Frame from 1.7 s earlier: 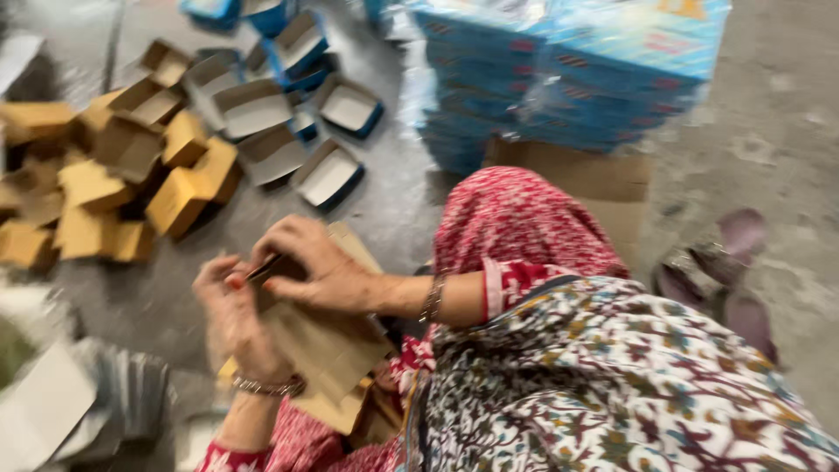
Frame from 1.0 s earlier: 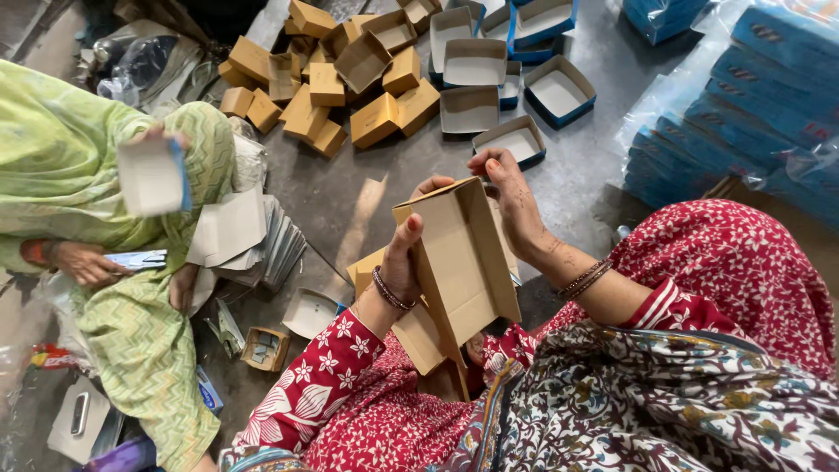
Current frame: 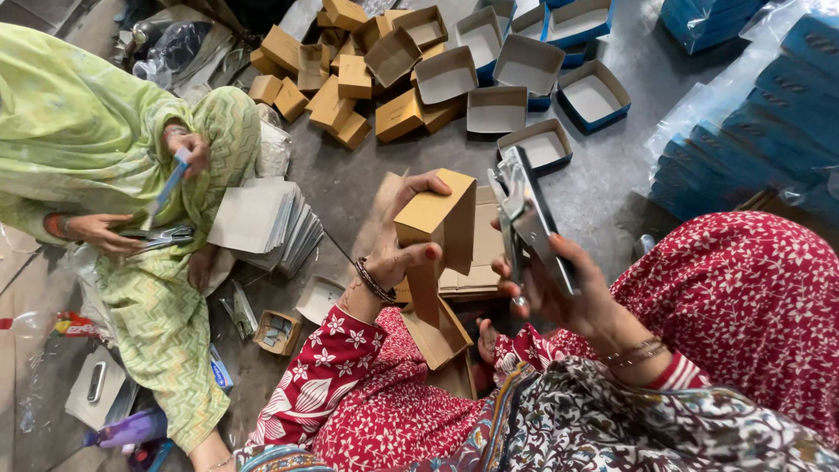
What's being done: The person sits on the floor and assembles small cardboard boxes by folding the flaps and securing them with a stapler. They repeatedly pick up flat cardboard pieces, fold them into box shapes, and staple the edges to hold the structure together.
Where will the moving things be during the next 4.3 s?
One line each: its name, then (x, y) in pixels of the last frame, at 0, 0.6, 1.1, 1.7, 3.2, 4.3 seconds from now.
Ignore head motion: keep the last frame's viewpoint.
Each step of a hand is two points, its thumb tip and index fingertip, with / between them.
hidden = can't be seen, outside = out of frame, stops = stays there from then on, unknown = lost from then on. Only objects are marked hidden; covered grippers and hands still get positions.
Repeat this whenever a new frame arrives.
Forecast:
metal plier stapler: (531, 223) (531, 276) (517, 278) (499, 307) hidden hidden
yellow-brown cardboard box: (437, 239) (450, 241) (466, 244) (461, 249) (472, 254) (475, 264)
left hand: (436, 254)/(440, 193) (464, 281)/(467, 215) (479, 294)/(482, 229) (474, 292)/(473, 229) (458, 252)/(442, 176) (453, 230)/(474, 205)
right hand: (555, 243)/(501, 235) (552, 325)/(505, 291) (525, 331)/(504, 324) (495, 362)/(489, 352) (508, 250)/(500, 237) (529, 232)/(516, 206)

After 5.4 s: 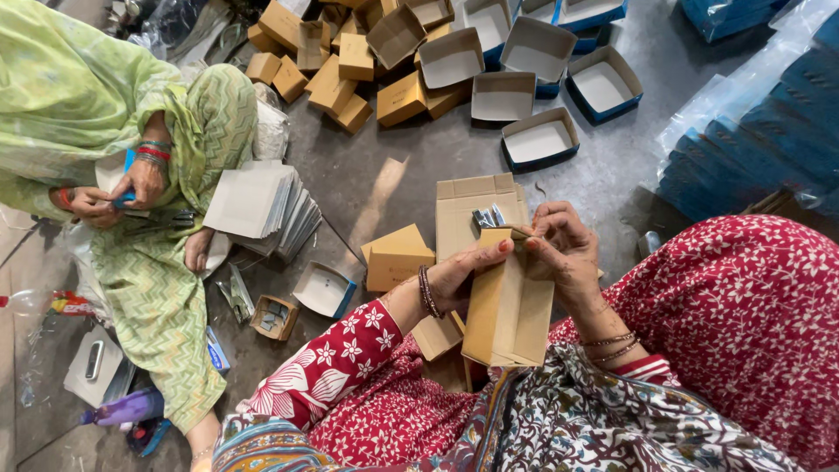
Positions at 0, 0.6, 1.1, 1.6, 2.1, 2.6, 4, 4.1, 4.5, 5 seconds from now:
metal plier stapler: (489, 218) (503, 244) (516, 226) (528, 259) (519, 269) (506, 282) (521, 228) (511, 219) (501, 218) (500, 218)
yellow-brown cardboard box: (509, 299) (462, 259) (426, 238) (438, 236) (454, 240) (451, 241) hidden hidden hidden (422, 297)
left hand: (503, 241)/(526, 239) (440, 208)/(466, 188) (418, 232)/(430, 180) (455, 273)/(454, 210) (466, 286)/(469, 226) (466, 282)/(468, 219) (455, 260)/(445, 245) (454, 259)/(445, 239) (465, 252)/(454, 234) (460, 248)/(444, 229)
right hand: (526, 242)/(537, 232) (492, 273)/(517, 231) (541, 251)/(498, 246) (559, 307)/(495, 293) (533, 321)/(495, 300) (518, 351)/(476, 310) (500, 255)/(515, 238) (495, 253)/(515, 232) (489, 255)/(514, 230) (487, 255)/(511, 232)

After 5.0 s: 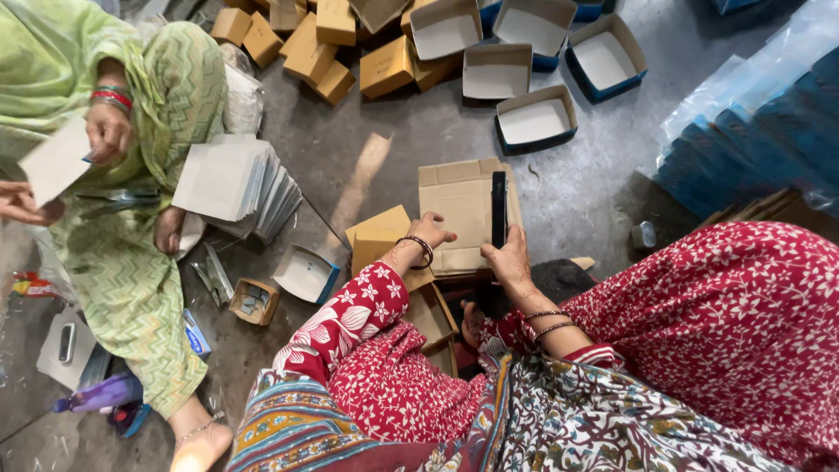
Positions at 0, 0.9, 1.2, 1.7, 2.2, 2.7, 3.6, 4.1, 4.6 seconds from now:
yellow-brown cardboard box: (465, 214) (414, 165) (480, 222) (515, 275) (516, 275) (525, 292) (461, 251) (454, 248) (444, 246)
left hand: (456, 239)/(440, 218) (384, 181)/(381, 173) (433, 206)/(439, 190) (472, 216)/(486, 200) (508, 204)/(504, 185) (511, 229)/(527, 203) (450, 232)/(465, 180) (457, 264)/(464, 192) (450, 260)/(454, 190)
right hand: (484, 248)/(509, 224) (488, 246)/(515, 212) (538, 204)/(535, 180) (571, 228)/(579, 204) (527, 245)/(556, 195) (546, 229)/(553, 222) (491, 263)/(521, 216) (504, 262)/(531, 214) (509, 241)/(512, 223)

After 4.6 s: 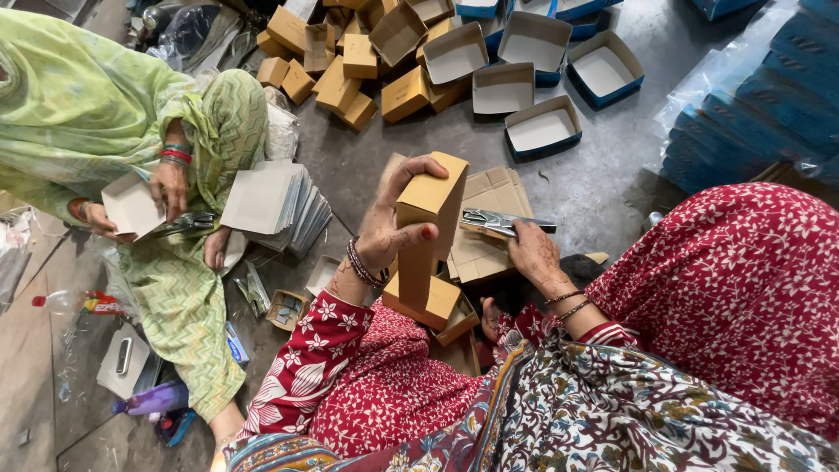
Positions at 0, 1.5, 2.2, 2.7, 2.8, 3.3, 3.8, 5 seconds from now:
metal plier stapler: (505, 224) (484, 248) (557, 193) (552, 233) (529, 258) (521, 254) (511, 258) hidden
yellow-brown cardboard box: (429, 223) (428, 228) (429, 238) (433, 219) (433, 218) (446, 230) (448, 232) (454, 211)
left hand: (433, 233)/(438, 176) (416, 221)/(431, 169) (414, 236)/(432, 176) (430, 239)/(444, 176) (434, 246)/(449, 182) (461, 276)/(470, 209) (467, 272)/(473, 209) (473, 236)/(439, 141)
right hand: (512, 242)/(514, 225) (502, 270)/(507, 257) (552, 242)/(523, 194) (574, 313)/(509, 253) (558, 332)/(494, 282) (536, 333)/(495, 294) (499, 324)/(485, 305) (495, 270)/(506, 221)

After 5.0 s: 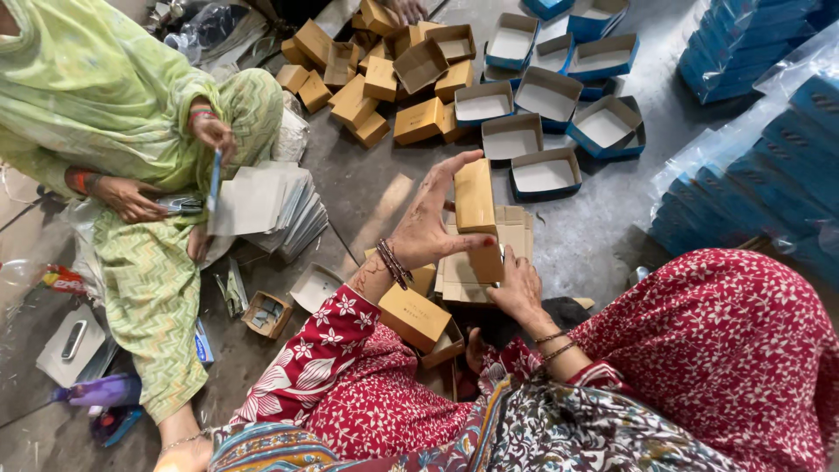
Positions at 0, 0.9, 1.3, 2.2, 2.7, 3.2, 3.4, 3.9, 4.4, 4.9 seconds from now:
metal plier stapler: hidden hidden hidden hidden (522, 241) (500, 242) (504, 230) (534, 261) (527, 270) (502, 286)
yellow-brown cardboard box: (477, 219) (623, 179) (612, 190) (585, 216) (617, 121) (533, 195) (530, 200) (565, 189) (632, 178) (622, 180)
left hand: (492, 245)/(474, 151) (484, 240)/(505, 180) (470, 226)/(505, 213) (502, 227)/(510, 222) (469, 210)/(496, 222) (443, 218)/(470, 185) (436, 226)/(458, 186) (451, 242)/(467, 198) (467, 273)/(478, 222) (465, 269)/(476, 222)
right hand: (491, 286)/(508, 241) (527, 246)/(513, 234) (551, 228)/(518, 222) (529, 238)/(539, 239) (504, 242)/(517, 220) (492, 264)/(512, 245) (519, 252)/(501, 251) (565, 311)/(500, 284) (541, 323)/(498, 293) (516, 351)/(475, 311)

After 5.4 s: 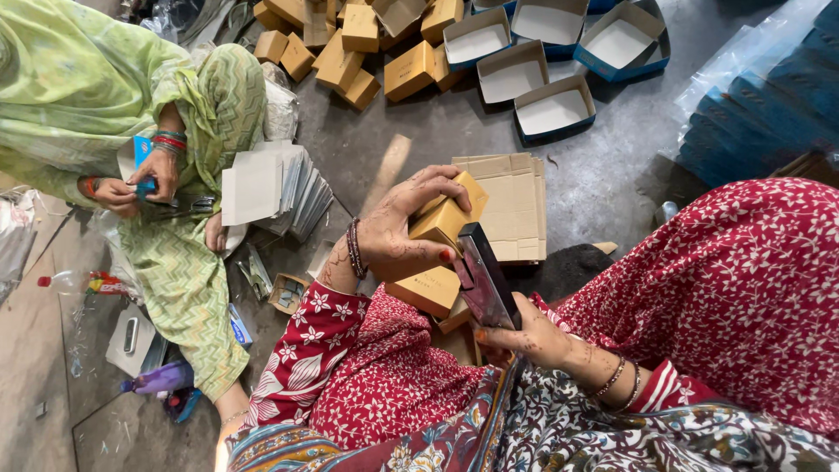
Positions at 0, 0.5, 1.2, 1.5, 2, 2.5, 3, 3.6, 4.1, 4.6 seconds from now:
metal plier stapler: (485, 278) (555, 215) (528, 199) (531, 200) hidden hidden hidden hidden (535, 228) (507, 210)
yellow-brown cardboard box: (446, 216) (423, 260) (431, 245) stops
yellow-brown cardboard box: (505, 206) (505, 206) (469, 179) (471, 169) (429, 137) (526, 228) (552, 230) (566, 249) (514, 229) (477, 220)
left hand: (453, 262)/(462, 206) (460, 222)/(446, 231) (467, 230)/(448, 204) (450, 210)/(445, 198) (409, 184)/(412, 175) (460, 188)/(462, 157) (515, 196)/(518, 187) (525, 211)/(540, 176) (473, 203)/(493, 173) (444, 200)/(460, 160)
right hand: (481, 336)/(478, 324) (522, 236)/(522, 221) (508, 236)/(523, 218) (509, 233)/(527, 220) (518, 201)/(524, 180) (574, 197)/(590, 158) (545, 222)/(558, 176) (551, 211)/(558, 200) (543, 195)/(546, 175) (503, 250)/(528, 201)

